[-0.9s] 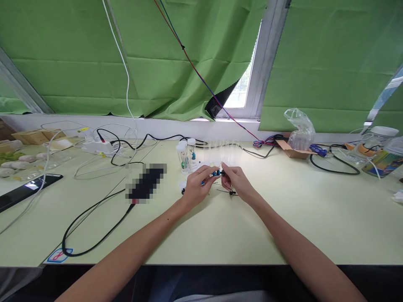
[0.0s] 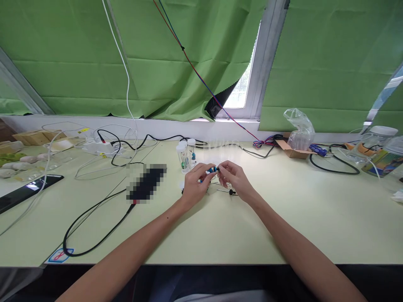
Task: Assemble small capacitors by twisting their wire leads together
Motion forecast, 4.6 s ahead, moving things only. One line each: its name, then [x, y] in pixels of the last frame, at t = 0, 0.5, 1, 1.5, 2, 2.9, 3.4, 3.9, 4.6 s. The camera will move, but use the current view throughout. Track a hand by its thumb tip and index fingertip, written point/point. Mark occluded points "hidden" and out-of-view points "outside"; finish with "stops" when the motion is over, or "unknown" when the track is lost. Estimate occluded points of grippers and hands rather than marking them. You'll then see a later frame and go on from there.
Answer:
right hand: [220, 167]/[219, 171] [222, 164]/[224, 179] [223, 162]/[229, 185] [221, 165]/[221, 172] [221, 165]/[223, 176] [220, 164]/[230, 179] [221, 165]/[221, 163] [220, 166]/[220, 168] [220, 166]/[219, 168]

